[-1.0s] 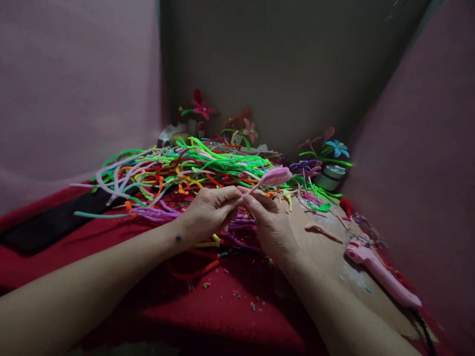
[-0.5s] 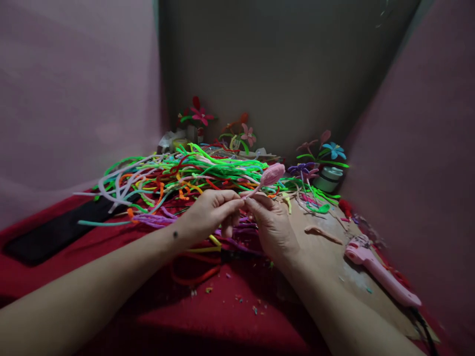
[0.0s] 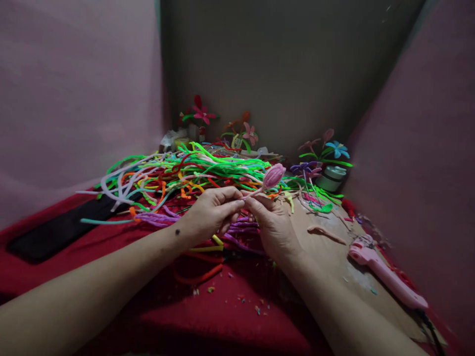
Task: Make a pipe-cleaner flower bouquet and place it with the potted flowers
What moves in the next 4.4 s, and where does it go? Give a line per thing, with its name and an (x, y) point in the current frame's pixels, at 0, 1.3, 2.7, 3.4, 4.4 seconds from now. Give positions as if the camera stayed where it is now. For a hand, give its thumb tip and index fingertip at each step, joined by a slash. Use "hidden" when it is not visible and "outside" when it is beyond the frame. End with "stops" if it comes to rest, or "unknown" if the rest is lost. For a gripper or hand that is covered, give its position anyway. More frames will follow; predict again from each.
left hand: (246, 202)/(245, 209) (245, 208)/(247, 211) (247, 212)/(248, 216) (246, 211)/(244, 214) (243, 205)/(243, 212)
right hand: (248, 200)/(245, 198) (248, 202)/(250, 198) (250, 201)/(255, 205) (250, 202)/(257, 199) (246, 203)/(245, 199)

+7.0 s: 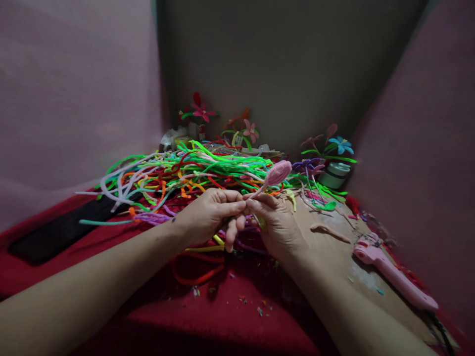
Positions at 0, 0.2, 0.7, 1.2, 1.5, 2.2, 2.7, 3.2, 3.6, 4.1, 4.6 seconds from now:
left hand: (248, 203)/(246, 219) (250, 209)/(250, 211) (248, 208)/(247, 214) (250, 204)/(245, 215) (251, 206)/(251, 209) (250, 202)/(255, 201) (251, 202)/(249, 218) (250, 208)/(250, 214) (251, 203)/(247, 220) (250, 204)/(249, 224) (248, 204)/(247, 212)

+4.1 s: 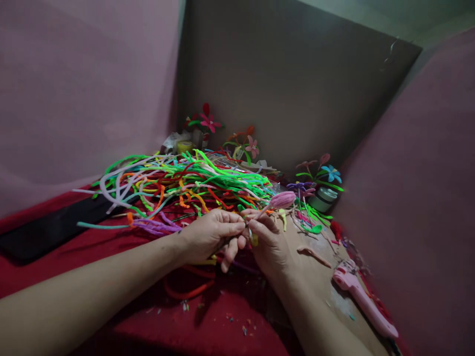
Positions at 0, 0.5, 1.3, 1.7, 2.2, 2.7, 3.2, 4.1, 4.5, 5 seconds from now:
pink pipe-cleaner tulip: (275, 203) (274, 205) (278, 207) (276, 198) (311, 196) (318, 202) (325, 200) (343, 202) (341, 201) (328, 202)
green pipe-cleaner leaf: hidden hidden hidden hidden hidden (258, 204) (267, 194) (288, 184) (282, 185) (277, 177)
small yellowish tape roll: (253, 236) (253, 237) (250, 235) (252, 235) (287, 222) (292, 224) (297, 224) (314, 226) (316, 230) (304, 232)
left hand: (248, 225)/(245, 244) (246, 224)/(244, 231) (245, 227)/(244, 227) (249, 228)/(246, 237) (247, 212)/(246, 216) (240, 209)/(248, 207) (255, 179)/(257, 181) (268, 169)/(273, 165) (261, 171)/(265, 167) (280, 198)/(273, 191)
right hand: (250, 223)/(253, 219) (244, 225)/(247, 218) (248, 219)/(251, 219) (250, 222)/(248, 215) (290, 211)/(285, 208) (300, 213)/(295, 211) (304, 214)/(299, 212) (330, 217)/(323, 217) (331, 221)/(323, 221) (310, 224)/(307, 220)

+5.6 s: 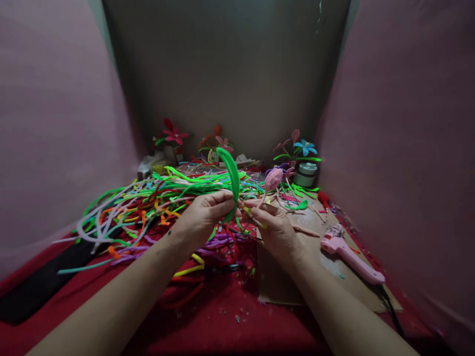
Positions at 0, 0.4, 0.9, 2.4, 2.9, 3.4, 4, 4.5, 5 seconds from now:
pink pipe-cleaner tulip: (270, 185) (267, 188) (265, 186) (263, 188) (261, 186) (266, 188) (261, 182) (263, 187) (267, 187)
green pipe-cleaner leaf: (232, 173) (255, 185) (253, 184) (249, 189) (249, 187) (250, 187) (250, 192) (267, 199) (274, 202)
small yellowish tape roll: (253, 215) (252, 222) (252, 224) hidden hidden hidden hidden hidden hidden
left hand: (240, 201)/(240, 203) (249, 212)/(250, 214) (247, 214)/(249, 211) (243, 214)/(239, 215) (244, 218)/(244, 220) (241, 217)/(244, 221) (243, 215)/(239, 218) (243, 227)/(245, 226) (245, 217)/(244, 222)
right hand: (251, 211)/(247, 204) (246, 212)/(242, 204) (245, 213)/(240, 214) (243, 213)/(240, 212) (243, 212)/(241, 210) (243, 213)/(242, 213) (243, 214)/(241, 208) (245, 223)/(241, 214) (243, 213)/(239, 211)

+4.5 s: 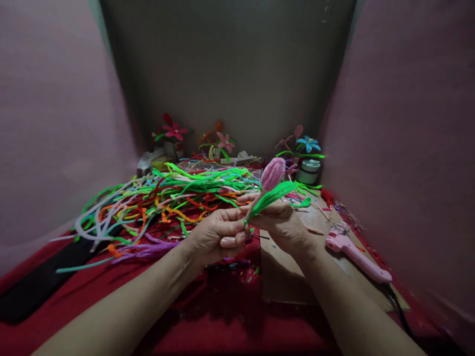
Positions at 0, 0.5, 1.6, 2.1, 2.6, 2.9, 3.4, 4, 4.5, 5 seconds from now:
green pipe-cleaner leaf: (272, 196) (279, 199) (256, 178) (270, 200) (273, 191) (280, 193) (263, 190) (256, 183) (256, 190) (275, 197)
left hand: (247, 225)/(249, 224) (249, 215)/(248, 220) (248, 219)/(253, 215) (246, 230)/(243, 241) (245, 215)/(243, 226) (250, 222)/(248, 229) (248, 217)/(246, 223) (250, 222)/(247, 236) (249, 214)/(245, 222) (250, 219)/(251, 221)
right hand: (249, 221)/(246, 212) (247, 211)/(243, 209) (249, 211)/(247, 206) (246, 224)/(244, 218) (240, 215)/(241, 203) (250, 218)/(246, 207) (246, 211)/(245, 208) (250, 218)/(246, 211) (247, 213)/(243, 205) (250, 210)/(245, 204)

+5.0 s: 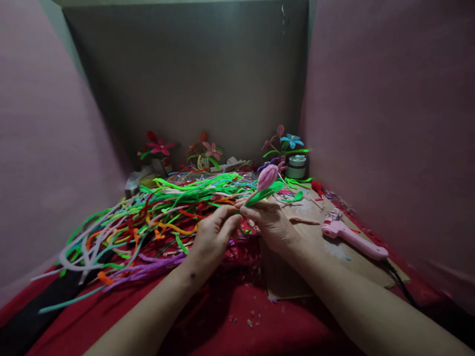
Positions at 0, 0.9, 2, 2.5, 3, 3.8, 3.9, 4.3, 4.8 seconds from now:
pink pipe-cleaner tulip: (263, 184) (255, 171) (251, 176) (262, 178) (258, 171) (257, 174) (257, 174) (260, 175) (267, 177)
green pipe-cleaner leaf: (264, 193) (244, 180) (242, 181) (261, 190) (261, 183) (245, 179) (245, 178) (251, 181) (267, 187)
left hand: (244, 218)/(245, 221) (240, 226)/(241, 230) (241, 216)/(238, 228) (243, 218)/(241, 227) (245, 225)/(243, 230) (245, 230)/(244, 226) (245, 225)/(245, 227) (244, 218)/(241, 232) (244, 222)/(244, 225)
right hand: (241, 209)/(236, 205) (242, 216)/(237, 218) (239, 211)/(237, 214) (240, 212)/(235, 209) (241, 216)/(235, 213) (242, 219)/(232, 213) (242, 216)/(235, 211) (240, 211)/(233, 206) (243, 210)/(235, 212)

